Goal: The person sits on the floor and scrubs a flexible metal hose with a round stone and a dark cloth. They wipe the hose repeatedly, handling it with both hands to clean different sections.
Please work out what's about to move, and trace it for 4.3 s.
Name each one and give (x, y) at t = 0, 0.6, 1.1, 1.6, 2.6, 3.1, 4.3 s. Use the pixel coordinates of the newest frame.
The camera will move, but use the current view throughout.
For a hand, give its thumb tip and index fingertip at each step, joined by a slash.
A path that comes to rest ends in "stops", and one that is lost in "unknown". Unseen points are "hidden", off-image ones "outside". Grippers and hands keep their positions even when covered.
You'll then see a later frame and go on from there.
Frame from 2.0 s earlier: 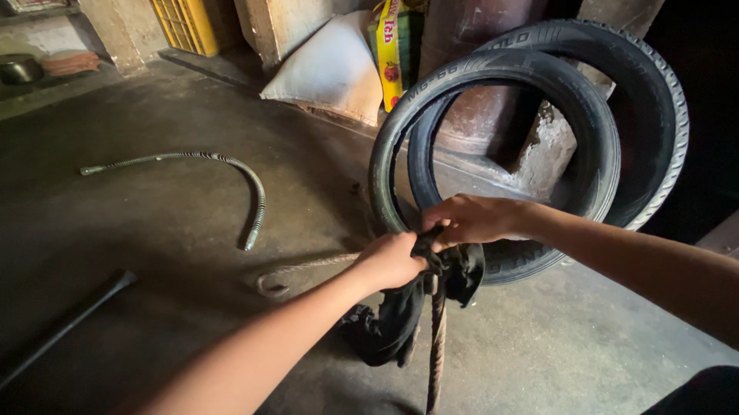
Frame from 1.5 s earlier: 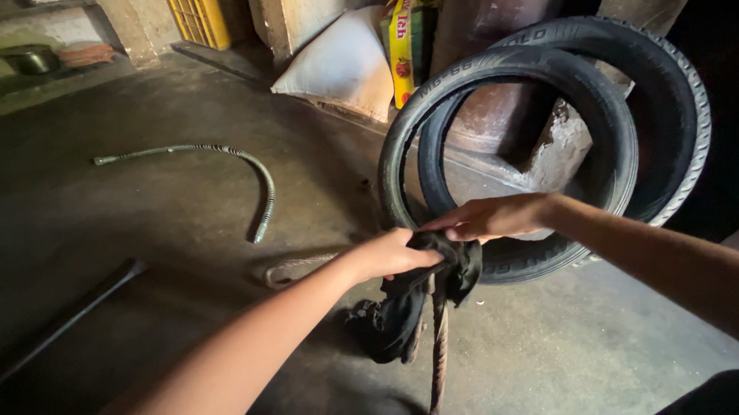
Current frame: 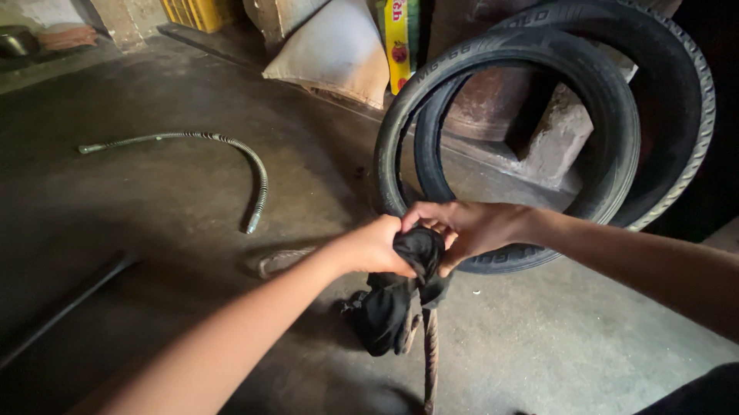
left hand: (414, 277)/(412, 244) (409, 268)/(412, 248) (433, 269)/(429, 238) (425, 257)/(418, 243) (425, 262)/(410, 235) (397, 272)/(402, 239) (411, 276)/(413, 242)
right hand: (441, 278)/(401, 231) (431, 251)/(410, 241) (448, 276)/(421, 227) (444, 250)/(430, 242) (442, 252)/(422, 233) (443, 275)/(407, 233) (457, 269)/(418, 239)

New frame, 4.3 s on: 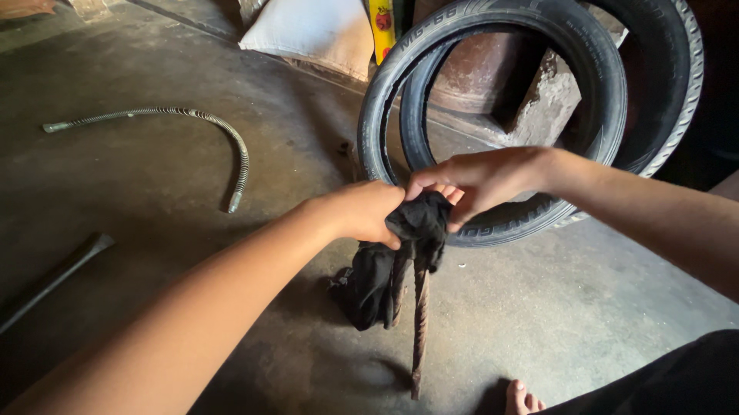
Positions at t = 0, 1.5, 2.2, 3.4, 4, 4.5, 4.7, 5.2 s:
dark cloth: (395, 256) (387, 255) (377, 256) (390, 250) (398, 262) (405, 249) (402, 251) (390, 258)
left hand: (397, 248)/(398, 213) (377, 224)/(375, 217) (365, 235)/(369, 215) (413, 241)/(411, 229) (444, 243)/(426, 213) (438, 237)/(403, 205) (433, 243)/(388, 174) (420, 244)/(403, 219)
right hand: (443, 238)/(403, 210) (404, 215)/(393, 208) (404, 236)/(379, 205) (419, 189)/(418, 168) (432, 202)/(400, 194) (450, 193)/(410, 170) (433, 206)/(406, 183) (434, 230)/(408, 200)

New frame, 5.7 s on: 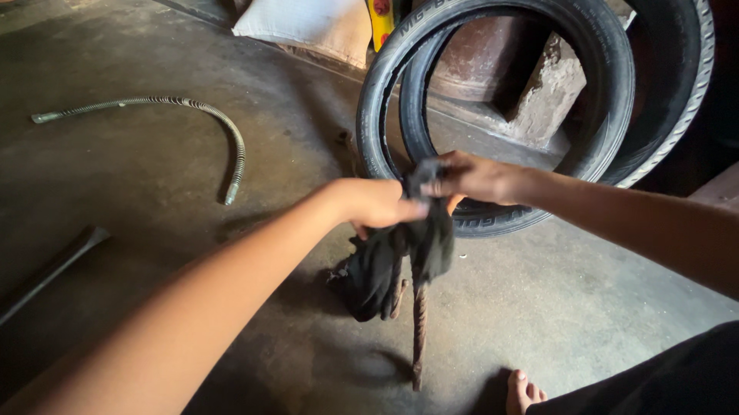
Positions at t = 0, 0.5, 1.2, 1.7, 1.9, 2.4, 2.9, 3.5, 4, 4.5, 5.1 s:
dark cloth: (398, 244) (394, 244) (393, 246) (397, 250) (397, 244) (402, 246) (398, 244) (395, 248) (403, 247) (420, 239) (412, 246)
left hand: (425, 211)/(411, 211) (418, 237)/(415, 210) (394, 232)/(394, 224) (434, 250)/(407, 228) (425, 232)/(400, 214) (408, 243)/(408, 231) (399, 236)/(396, 223) (411, 243)/(406, 221) (418, 237)/(414, 220) (454, 219)/(451, 209) (437, 221)/(427, 213)
right hand: (424, 191)/(426, 170) (430, 240)/(403, 184) (422, 221)/(410, 210) (428, 239)/(418, 193) (426, 220)/(417, 186) (433, 192)/(425, 191) (414, 227)/(404, 204) (441, 232)/(412, 199) (442, 218)/(427, 206) (452, 186)/(448, 181) (454, 252)/(454, 229)

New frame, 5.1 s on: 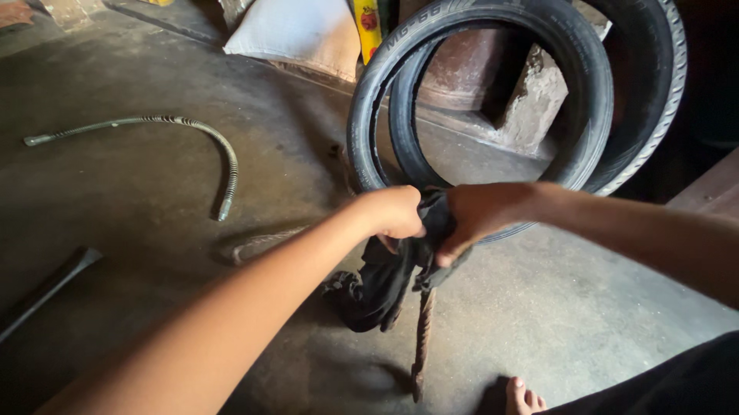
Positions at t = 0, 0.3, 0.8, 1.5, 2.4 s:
dark cloth: (398, 261) (398, 273) (394, 278) (404, 260) (396, 272)
left hand: (422, 235)/(413, 227) (420, 272)/(406, 201) (401, 266)/(398, 237) (410, 214)/(427, 182) (415, 231)/(411, 199)
right hand: (439, 267)/(439, 243) (430, 263)/(457, 234) (418, 265)/(464, 235) (428, 233)/(470, 229) (423, 244)/(462, 209)

